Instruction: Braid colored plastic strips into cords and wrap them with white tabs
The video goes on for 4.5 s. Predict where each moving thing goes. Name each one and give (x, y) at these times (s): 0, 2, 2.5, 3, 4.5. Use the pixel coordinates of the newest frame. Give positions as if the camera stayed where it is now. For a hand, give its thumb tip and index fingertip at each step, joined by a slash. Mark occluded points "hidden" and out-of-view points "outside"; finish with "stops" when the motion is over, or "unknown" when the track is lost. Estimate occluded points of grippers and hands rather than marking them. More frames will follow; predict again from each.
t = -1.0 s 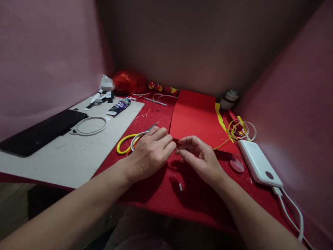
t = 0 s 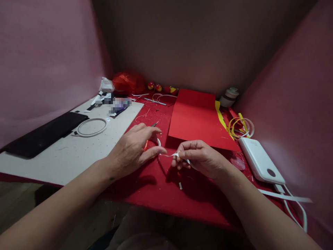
yellow and red handled scissors: (147, 141) (117, 120) (151, 209) (151, 204) (154, 200)
long pale plastic strip: (265, 192) (265, 197) (265, 199) (267, 201) (271, 205)
left hand: (164, 147)/(161, 135) (119, 134)/(122, 134) (153, 237)/outside (152, 230)/(150, 241) (165, 215)/(158, 222)

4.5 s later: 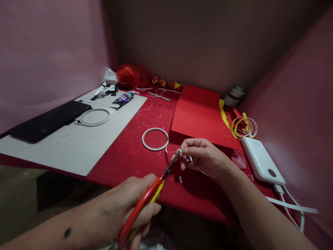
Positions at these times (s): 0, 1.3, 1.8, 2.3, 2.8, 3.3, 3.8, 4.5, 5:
yellow and red handled scissors: (155, 190) (149, 223) (129, 166) (120, 143) (125, 138) stops
thin white tape roll: (155, 139) (148, 144) (150, 143) (160, 141) (160, 141) (164, 150) (127, 105) (122, 115) (124, 120)
long pale plastic strip: (273, 201) (254, 184) (235, 171) (237, 175) (236, 174) (237, 172) (246, 174) (243, 170) (246, 170)
left hand: (166, 205)/(157, 212) outside unknown
right hand: (181, 152)/(185, 155) (168, 144)/(170, 148) (163, 147)/(160, 150) (166, 148)/(164, 152) (166, 148)/(164, 152) (169, 149)/(171, 153) (177, 148)/(179, 153) (178, 143)/(180, 148) (180, 141)/(181, 149)

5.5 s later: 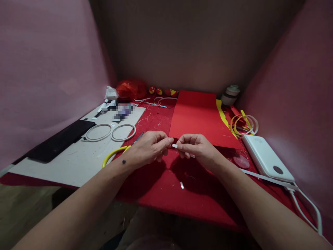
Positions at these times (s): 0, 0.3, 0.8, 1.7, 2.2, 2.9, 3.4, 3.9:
long pale plastic strip: (247, 172) (246, 171) (245, 169) (240, 169) stops
left hand: (175, 140)/(168, 151) (178, 146)/(173, 153) (173, 146)/(172, 151) stops

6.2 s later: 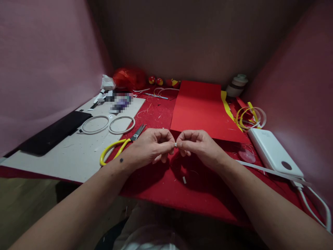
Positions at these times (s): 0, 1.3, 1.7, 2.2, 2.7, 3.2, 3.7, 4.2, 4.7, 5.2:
long pale plastic strip: (246, 164) (246, 165) (243, 164) (240, 164) (239, 164) (239, 163) stops
left hand: (177, 145)/(174, 148) (173, 139)/(171, 140) (175, 142)/(174, 145) (173, 142)/(174, 145) (174, 142)/(174, 146) (174, 142)/(174, 147) (172, 143)/(174, 146) (173, 142)/(174, 146) stops

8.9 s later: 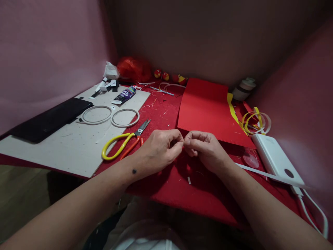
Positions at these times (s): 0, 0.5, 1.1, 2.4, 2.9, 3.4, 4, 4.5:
long pale plastic strip: (247, 168) (246, 168) (249, 170) (253, 171) stops
left hand: (181, 144)/(182, 150) (181, 144)/(183, 150) (185, 144)/(188, 141) (181, 142)/(181, 144) (183, 144)/(182, 148) (180, 153)/(181, 152) (185, 143)/(181, 147) (183, 145)/(181, 148)

